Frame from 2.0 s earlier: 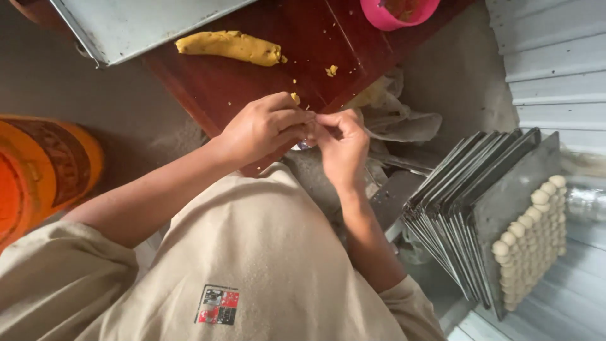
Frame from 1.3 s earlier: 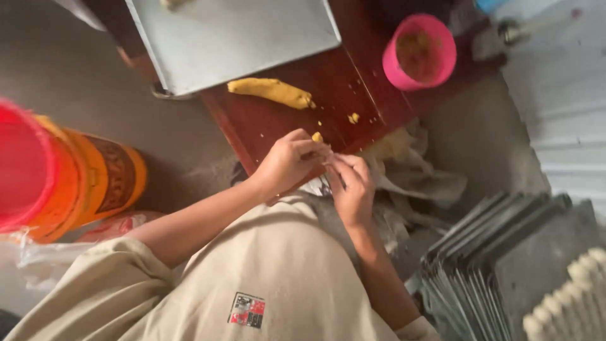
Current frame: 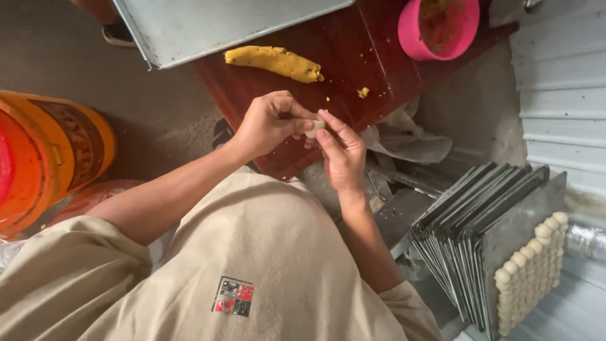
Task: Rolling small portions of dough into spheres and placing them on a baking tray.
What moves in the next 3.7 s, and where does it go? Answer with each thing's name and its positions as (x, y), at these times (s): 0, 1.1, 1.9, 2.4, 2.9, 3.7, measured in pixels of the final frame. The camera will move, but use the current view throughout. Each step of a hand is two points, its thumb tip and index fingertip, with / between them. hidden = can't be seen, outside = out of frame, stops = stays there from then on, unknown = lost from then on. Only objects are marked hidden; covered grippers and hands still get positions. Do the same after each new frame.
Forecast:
pale dough ball: (314, 128) (281, 112) (285, 109) (289, 120) (503, 210) (525, 236)
left hand: (310, 125)/(312, 120) (280, 119)/(285, 114) (285, 111)/(289, 105) (295, 128)/(294, 118) (381, 157)/(423, 113) (358, 147)/(374, 117)
right hand: (321, 133)/(321, 115) (320, 138)/(313, 129) (353, 135)/(349, 128) (353, 143)/(350, 132) (497, 222)/(509, 206) (521, 236)/(531, 236)

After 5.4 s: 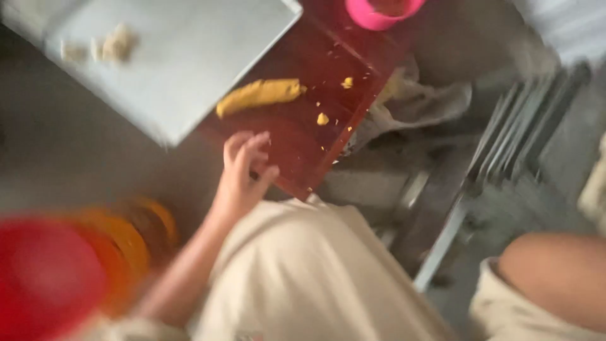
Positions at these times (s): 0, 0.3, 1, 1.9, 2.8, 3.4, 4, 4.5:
pale dough piece: (72, 51) (72, 51) hidden (163, 90) (241, 143) (262, 166) hidden hidden
left hand: (280, 182)/(273, 149) (259, 166)/(241, 132) (67, 98)/(39, 55) (189, 108)/(190, 81) (251, 143)/(253, 126) (269, 166)/(270, 154) (323, 151)/(310, 112) (308, 144)/(301, 118)

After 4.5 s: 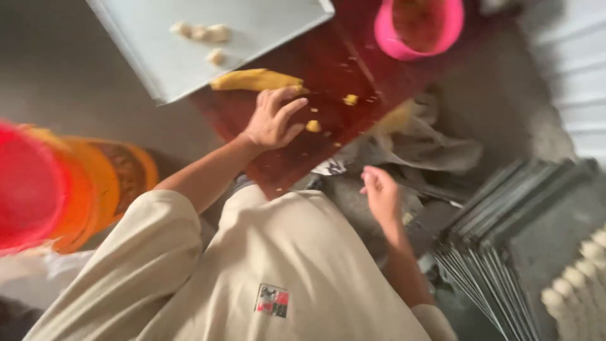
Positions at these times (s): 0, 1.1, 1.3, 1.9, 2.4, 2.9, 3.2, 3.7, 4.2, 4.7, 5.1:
pale dough piece: hidden (229, 137) (222, 134) (241, 112) (208, 131) (211, 135) (230, 132) (240, 132) (250, 130) (259, 138) (254, 134)
small yellow filling lump: hidden hidden hidden (308, 94) (270, 109) (213, 134) (229, 131) (240, 128) (249, 127) (258, 136) hidden
left hand: (295, 128)/(293, 99) (225, 131)/(222, 130) (216, 126)/(215, 127) (234, 105)/(240, 101) (200, 124)/(205, 121) (205, 130)/(213, 121) (227, 137)/(230, 118) (236, 131)/(236, 126) (255, 142)/(250, 115) (254, 149)/(255, 122) (255, 144)/(253, 135)
right hand: (362, 175)/(361, 168) (270, 86)/(265, 76) (273, 92)/(264, 77) (319, 96)/(312, 88) (273, 115)/(270, 110) (217, 139)/(214, 130) (232, 136)/(226, 123) (244, 131)/(243, 125) (256, 128)/(255, 122) (263, 130)/(260, 124) (261, 144)/(255, 129)

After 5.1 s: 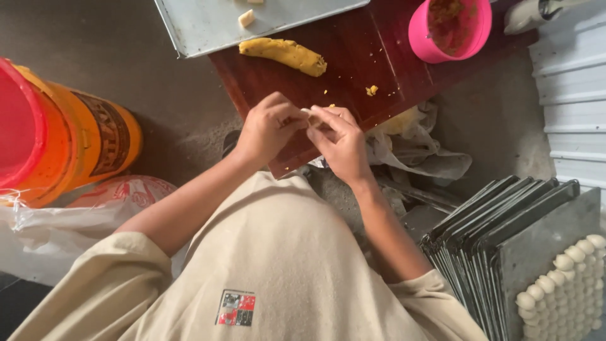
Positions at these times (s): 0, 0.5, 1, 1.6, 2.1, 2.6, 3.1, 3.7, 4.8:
pale dough piece: (308, 115) (301, 127) (310, 129) (322, 130) (368, 166) (535, 264) (529, 259) hidden hidden
pale dough piece: outside outside outside outside outside outside outside outside (228, 29)
left hand: (305, 124)/(306, 115) (291, 125)/(302, 121) (288, 126)/(294, 122) (314, 131)/(322, 124) (356, 164)/(363, 154) (392, 183)/(397, 169) (402, 178)/(402, 168) (326, 123)/(327, 113) outside
right hand: (312, 126)/(311, 110) (305, 128)/(310, 105) (311, 121)/(313, 111) (335, 127)/(319, 122) (363, 174)/(378, 161) (519, 252)/(537, 259) (525, 259)/(534, 262) (489, 192)/(488, 191) (329, 71)/(332, 71)

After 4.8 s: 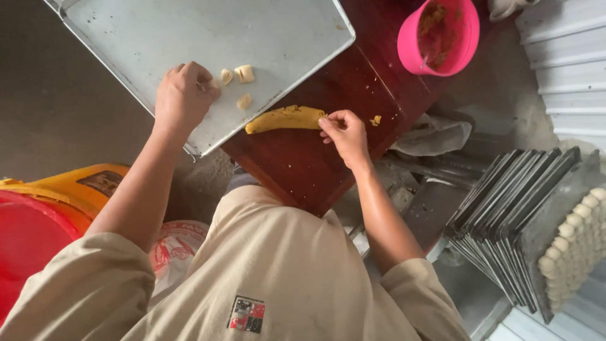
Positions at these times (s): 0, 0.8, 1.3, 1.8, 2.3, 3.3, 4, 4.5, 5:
pale dough piece: (213, 85) (278, 159) (275, 157) (272, 156) (270, 154) (338, 160) (336, 175) (348, 190) (350, 178)
small yellow filling lump: hidden (393, 167) (404, 186) (390, 185) (383, 185) (340, 173) (344, 182) (359, 198) hidden
left hand: (215, 91)/(206, 78) (294, 159)/(288, 140) (341, 166)/(343, 137) (335, 182)/(342, 161) (280, 160)/(279, 157) (340, 180)/(342, 163) (339, 178)/(341, 175) (345, 208)/(362, 190) (344, 193)/(350, 184)
right hand: (325, 121)/(327, 118) (400, 149)/(392, 153) (416, 181)/(409, 177) (410, 177)/(392, 182) (393, 187)/(388, 176) (346, 174)/(349, 163) (351, 181)/(354, 179) (369, 202)/(364, 192) (350, 196)/(353, 186)

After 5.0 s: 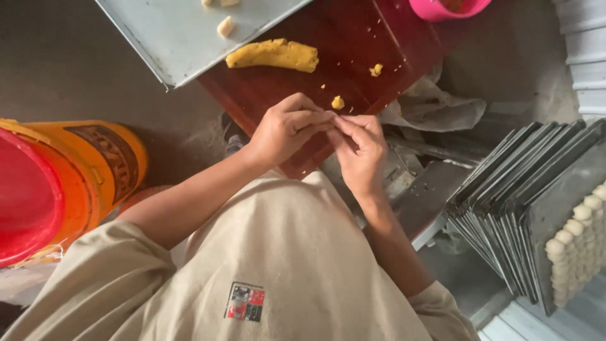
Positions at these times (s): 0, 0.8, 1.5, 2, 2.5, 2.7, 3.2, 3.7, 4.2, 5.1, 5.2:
pale dough piece: (334, 118) (344, 146) (315, 127) (305, 113) (313, 125) (409, 125) (569, 216) (580, 202) hidden hidden hidden
pale dough piece: (199, 6) (199, 6) (199, 6) (199, 6) (199, 6) (199, 6) (199, 6) (199, 6) (199, 6) outside outside
left hand: (323, 128)/(329, 116) (338, 150)/(337, 142) (307, 129)/(308, 122) (303, 114)/(298, 86) (282, 119)/(278, 98) (296, 136)/(296, 118) (355, 134)/(361, 121) (338, 129)/(341, 116) (234, 92)/(234, 76) (224, 4)/outside (229, 1)/outside
right hand: (329, 132)/(333, 118) (351, 147)/(348, 128) (327, 122)/(317, 112) (300, 123)/(303, 98) (312, 132)/(316, 112) (406, 135)/(420, 122) (557, 214)/(575, 219) (563, 206)/(579, 212) (399, 90)/(400, 81) (334, 64)/(336, 50) (346, 62)/(347, 52)

